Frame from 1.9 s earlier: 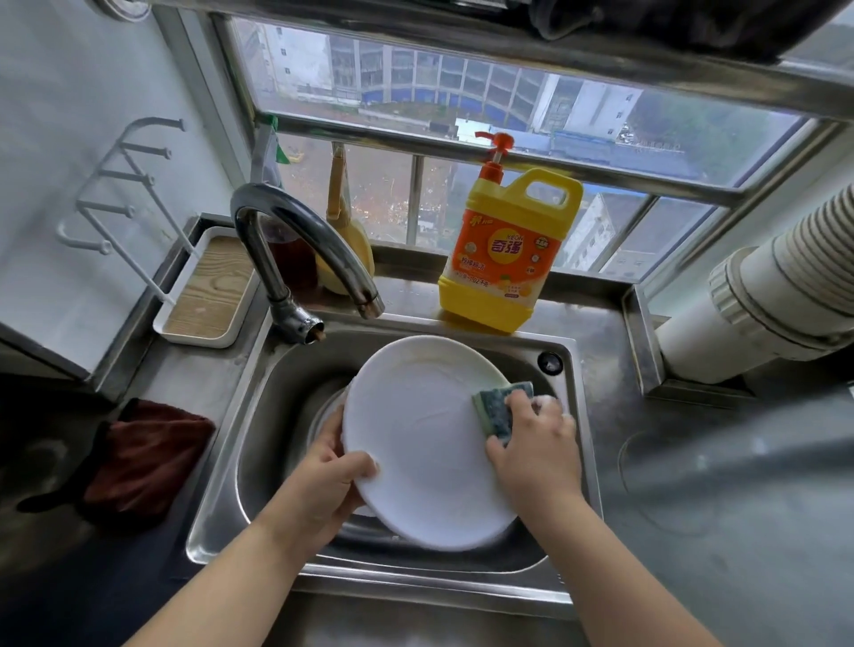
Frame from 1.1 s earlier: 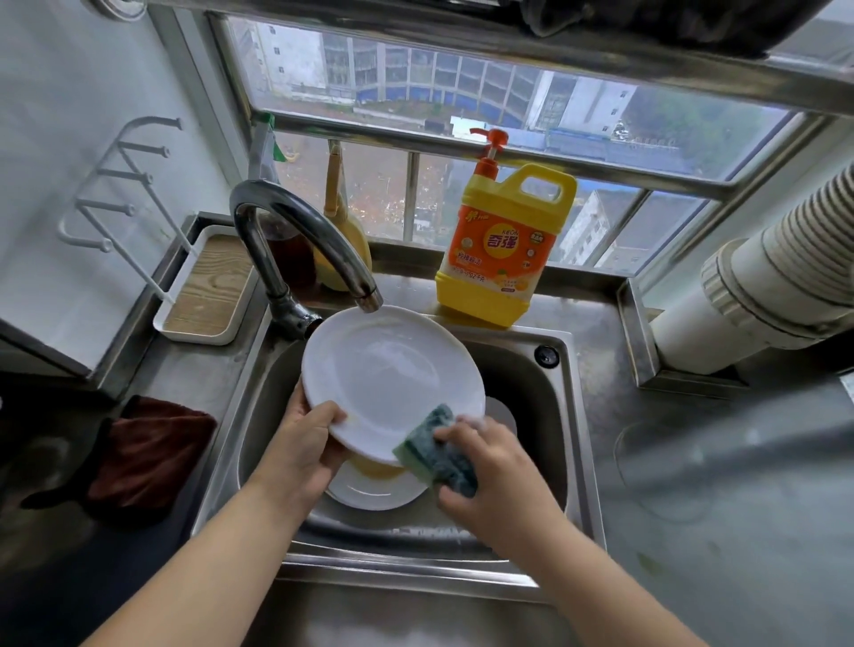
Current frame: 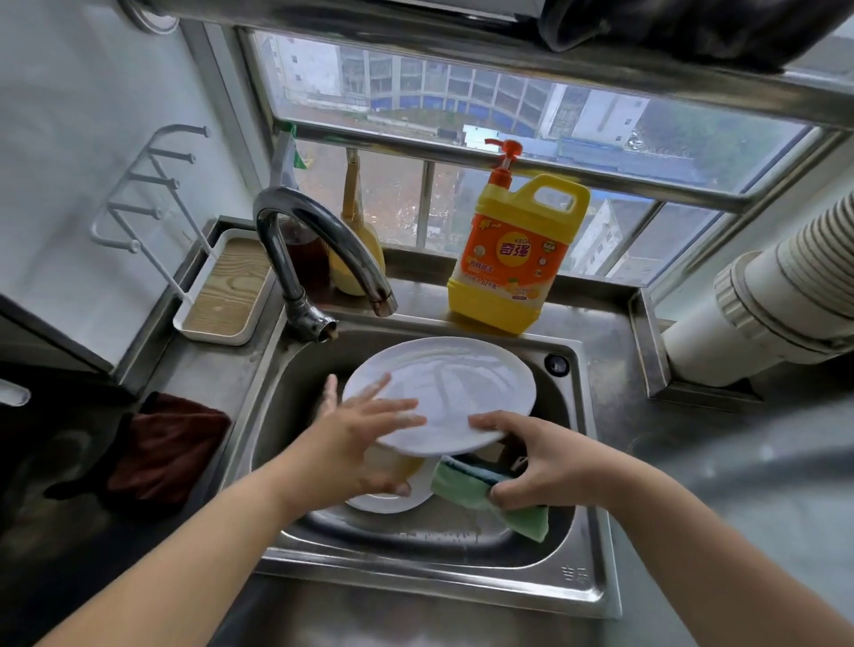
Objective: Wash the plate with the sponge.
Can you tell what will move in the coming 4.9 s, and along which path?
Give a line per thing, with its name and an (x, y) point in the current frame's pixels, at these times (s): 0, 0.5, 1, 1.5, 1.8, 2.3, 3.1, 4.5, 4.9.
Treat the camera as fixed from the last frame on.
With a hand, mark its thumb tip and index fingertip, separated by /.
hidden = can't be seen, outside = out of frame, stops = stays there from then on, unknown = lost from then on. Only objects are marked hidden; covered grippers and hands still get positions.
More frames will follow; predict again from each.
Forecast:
white plate: (440, 394) (438, 419) (442, 421) (439, 424) (441, 407) (457, 418) (437, 402) (447, 406) (454, 416)
green sponge: (488, 495) (518, 424) (483, 339) (428, 349) (515, 373) (533, 357) (490, 333) (534, 377) (498, 339)
left hand: (415, 492)/(433, 421) (410, 388)/(420, 412) (413, 385)/(431, 392) (414, 374)/(432, 381) (387, 369)/(402, 378) (399, 395)/(416, 378) (398, 350)/(414, 369) (392, 414)/(403, 387) (420, 357)/(433, 371)
right hand: (485, 494)/(464, 414) (515, 433)/(507, 341) (472, 349)/(489, 308) (421, 375)/(433, 316) (503, 365)/(520, 338) (520, 364)/(524, 317) (474, 339)/(496, 300) (516, 368)/(534, 335) (478, 353)/(497, 304)

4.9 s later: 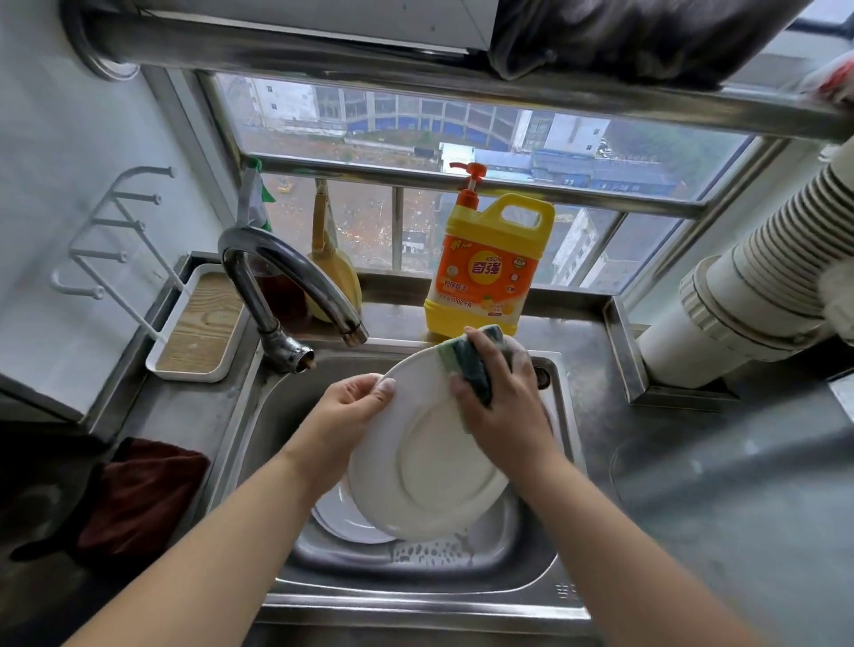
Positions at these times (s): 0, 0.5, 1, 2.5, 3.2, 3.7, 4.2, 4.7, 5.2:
white plate: (434, 440) (427, 442) (411, 441) (428, 452) (410, 441) (429, 445) (437, 450) (423, 441) (422, 422)
green sponge: (472, 359) (481, 360) (447, 369) (480, 362) (449, 359) (506, 385) (434, 366) (465, 349) (493, 375)
left hand: (395, 383)/(409, 396) (380, 392)/(396, 405) (378, 391)/(394, 408) (379, 389)/(394, 407) (359, 379)/(375, 394) (367, 420)/(376, 422) (385, 390)/(409, 401) (368, 390)/(391, 400) (359, 379)/(382, 391)
right hand: (453, 374)/(469, 325) (462, 365)/(486, 325) (425, 377)/(451, 331) (469, 365)/(487, 329) (437, 357)/(454, 315) (490, 380)/(506, 339) (415, 388)/(426, 329) (450, 357)/(473, 310) (482, 367)/(506, 341)

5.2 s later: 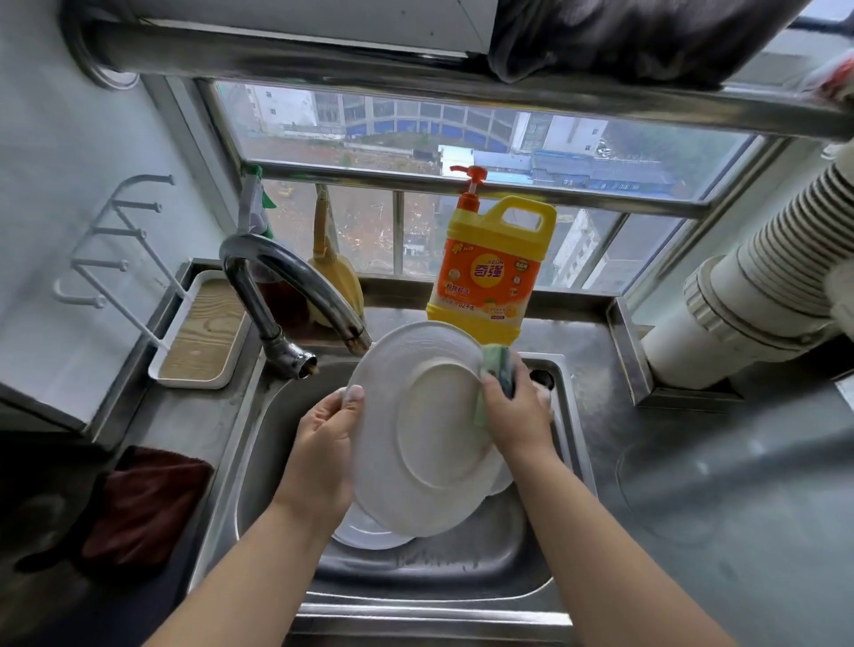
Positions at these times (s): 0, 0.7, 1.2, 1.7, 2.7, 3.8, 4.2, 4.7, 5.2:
white plate: (427, 428) (434, 447) (425, 449) (424, 454) (435, 457) (412, 422) (416, 433) (424, 435) (414, 455)
green sponge: (496, 379) (471, 355) (430, 370) (409, 372) (425, 377) (488, 375) (504, 396) (460, 363) (398, 384)
left hand: (362, 385)/(386, 398) (392, 380)/(407, 395) (382, 388)/(406, 402) (377, 393)/(401, 405) (389, 382)/(409, 398) (341, 385)/(365, 386) (357, 457)/(374, 417) (373, 381)/(407, 384) (372, 397)/(401, 400)
right hand: (486, 371)/(510, 344) (458, 372)/(468, 314) (407, 388)/(429, 328) (394, 385)/(414, 323) (408, 401)/(419, 337) (474, 375)/(499, 344) (487, 391)/(515, 350) (437, 376)/(462, 322) (380, 407)/(396, 343)

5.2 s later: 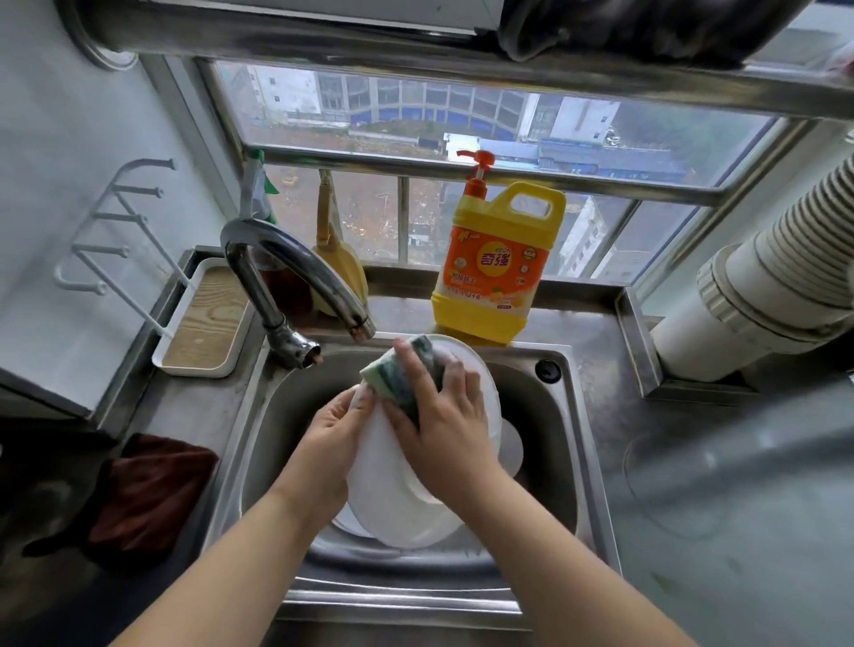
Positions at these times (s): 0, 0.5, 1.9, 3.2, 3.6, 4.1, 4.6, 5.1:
white plate: (419, 446) (405, 436) (408, 423) (392, 427) (413, 416) (361, 436) (363, 455) (352, 451)
green sponge: (403, 374) (441, 354) (475, 390) (452, 462) (454, 469) (497, 486) (478, 455) (490, 453)
left hand: (376, 387)/(406, 389) (363, 383)/(390, 393) (334, 390)/(365, 374) (387, 434)/(364, 442) (348, 407)/(359, 438) (323, 474)/(321, 437) (312, 488)/(312, 464) (294, 482)/(295, 466)
right hand: (384, 397)/(401, 332) (425, 362)/(447, 316) (460, 409)/(472, 352) (442, 461)/(420, 447) (441, 473)/(422, 436) (481, 482)/(485, 463) (476, 460)/(488, 445) (445, 472)/(446, 503)

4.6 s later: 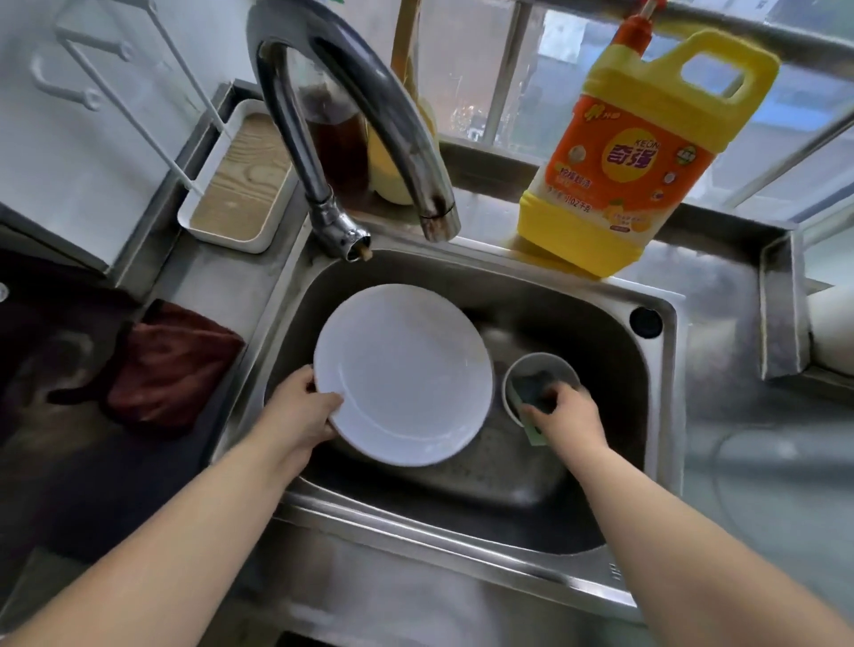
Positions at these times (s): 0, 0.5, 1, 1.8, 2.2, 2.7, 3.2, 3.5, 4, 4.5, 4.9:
white plate: (403, 374) (391, 366) (361, 373) (310, 391) (351, 377) (359, 356) (419, 375) (412, 372) (410, 382) (410, 435) (410, 435)
green sponge: (532, 400) (553, 405) (553, 405) (553, 405) hidden hidden hidden hidden hidden hidden hidden
white plate with brown stain: (441, 590) (441, 590) (433, 385) outside outside outside (641, 478) (549, 374) (509, 344) hidden hidden
left hand: (343, 397)/(345, 371) (324, 386)/(328, 369) (275, 399)/(287, 377) (226, 429)/(241, 399) (269, 416)/(285, 381) (272, 394)/(288, 363) (363, 401)/(379, 379) (360, 390)/(370, 370) (369, 389)/(358, 385) (426, 389)/(430, 349) (442, 349)/(456, 338)
right hand: (526, 403)/(543, 389) (488, 408)/(483, 439) (467, 419)/(468, 425) (541, 446)/(532, 447) (647, 464)/(636, 471) (693, 472)/(682, 469) (659, 459)/(649, 453) (627, 454)/(625, 443) (589, 452)/(584, 445) (549, 442)/(536, 447) (566, 411)/(559, 418)

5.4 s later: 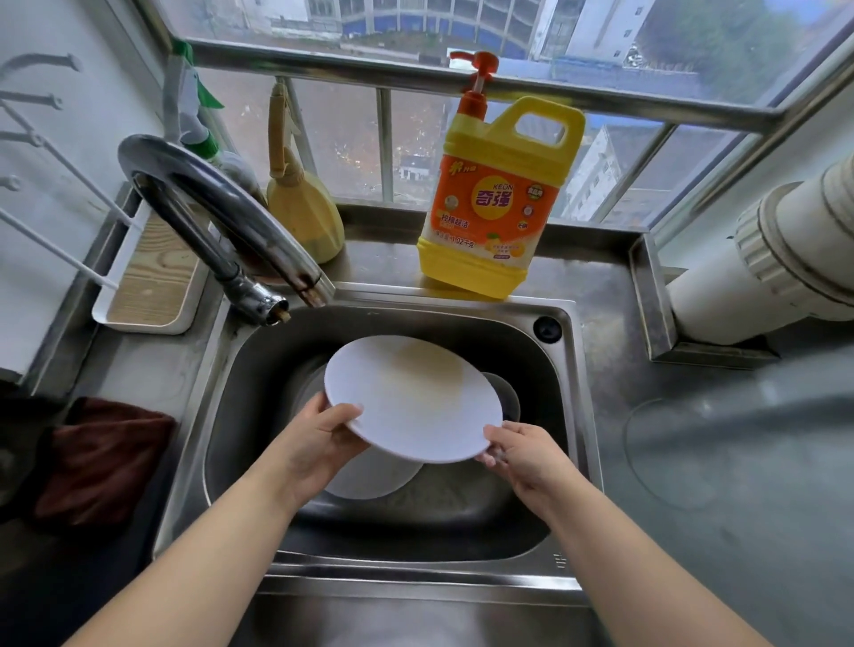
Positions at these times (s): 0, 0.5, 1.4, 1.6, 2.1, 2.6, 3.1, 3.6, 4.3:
green sponge: hidden (475, 415) (444, 417) (387, 395) (387, 360) (403, 330) (454, 340) (429, 316) (373, 389)
white plate with brown stain: (412, 398) (348, 418) (367, 394) (386, 393) (408, 404) (419, 402) (419, 421) (413, 426) (424, 425)
left hand: (363, 410)/(365, 388) (292, 459)/(295, 415) (304, 412)/(302, 380) (321, 406)/(324, 373) (336, 405)/(347, 378) (343, 399)/(354, 376) (349, 435)/(357, 400) (346, 456)/(352, 406) (349, 456)/(362, 400)
right hand: (484, 429)/(470, 438) (470, 430)/(486, 396) (451, 457)/(437, 412) (383, 419)/(379, 363) (391, 382)/(383, 332) (402, 352)/(400, 300) (452, 368)/(451, 321) (431, 345)/(430, 300) (388, 427)/(358, 386)

